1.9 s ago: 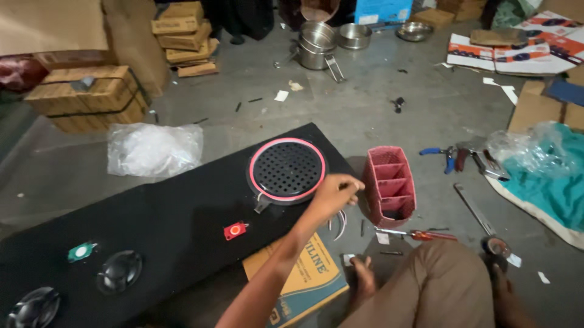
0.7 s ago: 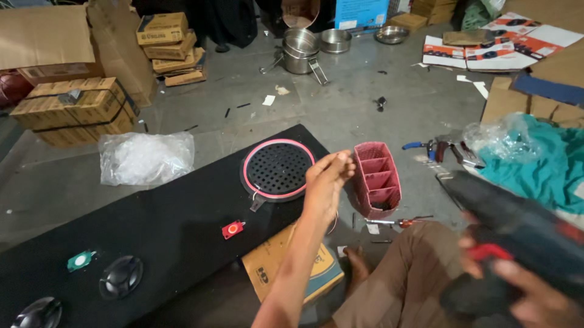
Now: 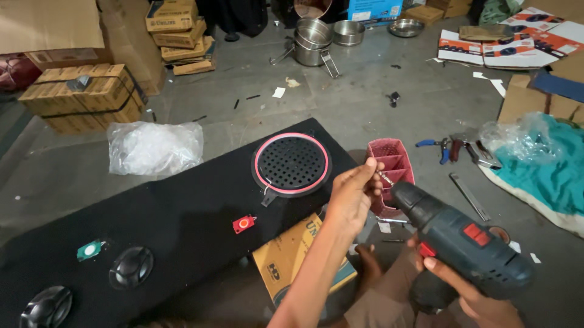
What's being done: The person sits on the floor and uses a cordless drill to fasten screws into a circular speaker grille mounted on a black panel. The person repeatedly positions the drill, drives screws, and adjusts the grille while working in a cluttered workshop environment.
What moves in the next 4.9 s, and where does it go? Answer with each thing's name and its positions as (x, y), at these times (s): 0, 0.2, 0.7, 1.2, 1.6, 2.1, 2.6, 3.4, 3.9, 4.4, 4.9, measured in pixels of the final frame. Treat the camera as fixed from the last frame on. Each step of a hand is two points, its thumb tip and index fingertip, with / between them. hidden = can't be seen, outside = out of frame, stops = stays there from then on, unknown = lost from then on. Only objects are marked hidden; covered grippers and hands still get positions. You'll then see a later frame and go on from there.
dark cordless drill with red trigger: (461, 246) (445, 233) (424, 232) (412, 225) (376, 139) (351, 109) (342, 106) (309, 87) (314, 83) (307, 84) (305, 85)
small metal screw: (378, 171) (373, 171) (356, 170) (351, 174) (330, 133) (312, 127) (307, 127) (303, 129) (304, 127) (301, 128) hidden
left hand: (371, 162)/(381, 169) (367, 161)/(376, 166) (351, 163)/(362, 167) (348, 175)/(360, 173) (332, 135)/(333, 125) (330, 143)/(319, 120) (327, 142)/(318, 123) (306, 134)/(297, 131) stops
right hand: (427, 263)/(425, 232) (415, 251)/(412, 227) (394, 246)/(393, 232) (385, 243)/(387, 224) (366, 156)/(364, 151) (347, 126)/(346, 127) (339, 126)/(337, 125) (319, 107)/(324, 107) (322, 105)/(327, 106) (319, 106)/(321, 105) (315, 109)/(320, 106)

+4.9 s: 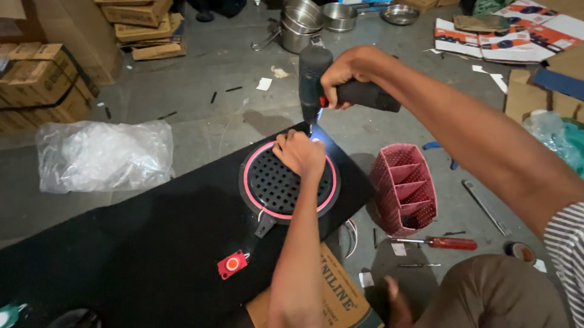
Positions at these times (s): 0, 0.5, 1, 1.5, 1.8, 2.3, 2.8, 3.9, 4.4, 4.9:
left hand: (314, 141)/(304, 140) (313, 141)/(305, 139) (310, 139)/(301, 137) (327, 96)/(304, 74) (326, 43)/(322, 56) (286, 50)/(304, 62) (288, 53)/(297, 62) (287, 53)/(290, 52) (280, 53)/(291, 63) (283, 80)/(287, 82)
right hand: (328, 111)/(334, 107) (329, 113)/(335, 107) (332, 112)/(338, 108) (340, 109)/(342, 106) (332, 106)/(333, 104) (298, 25)/(303, 2) (349, 107)/(344, 77) (332, 89)/(340, 70) (334, 77)/(326, 59) (335, 79)/(330, 56)

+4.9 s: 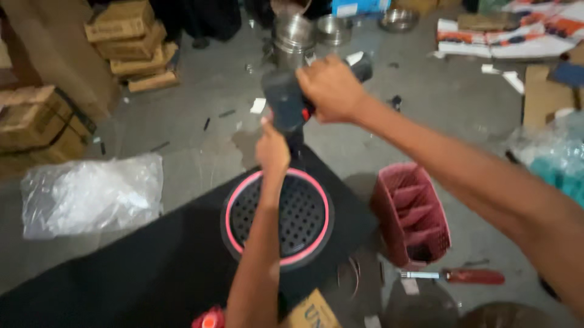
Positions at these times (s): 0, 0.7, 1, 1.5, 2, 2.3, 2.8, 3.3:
dark cordless drill with red trigger: (287, 102) (271, 102) (278, 97) (292, 90) (291, 93) (292, 92) (278, 93) (323, 87)
left hand: (265, 107)/(272, 108) (294, 139)/(287, 138) (242, 95)/(278, 90) (307, 93)/(296, 92) (307, 93)/(297, 90) (308, 94)/(296, 88) (292, 88)/(280, 83) (308, 109)/(299, 109)
right hand: (318, 103)/(308, 79) (308, 103)/(294, 90) (313, 104)/(303, 85) (314, 100)/(303, 77) (314, 99)/(305, 75) (315, 102)/(303, 73) (301, 98)/(281, 69) (336, 100)/(341, 72)

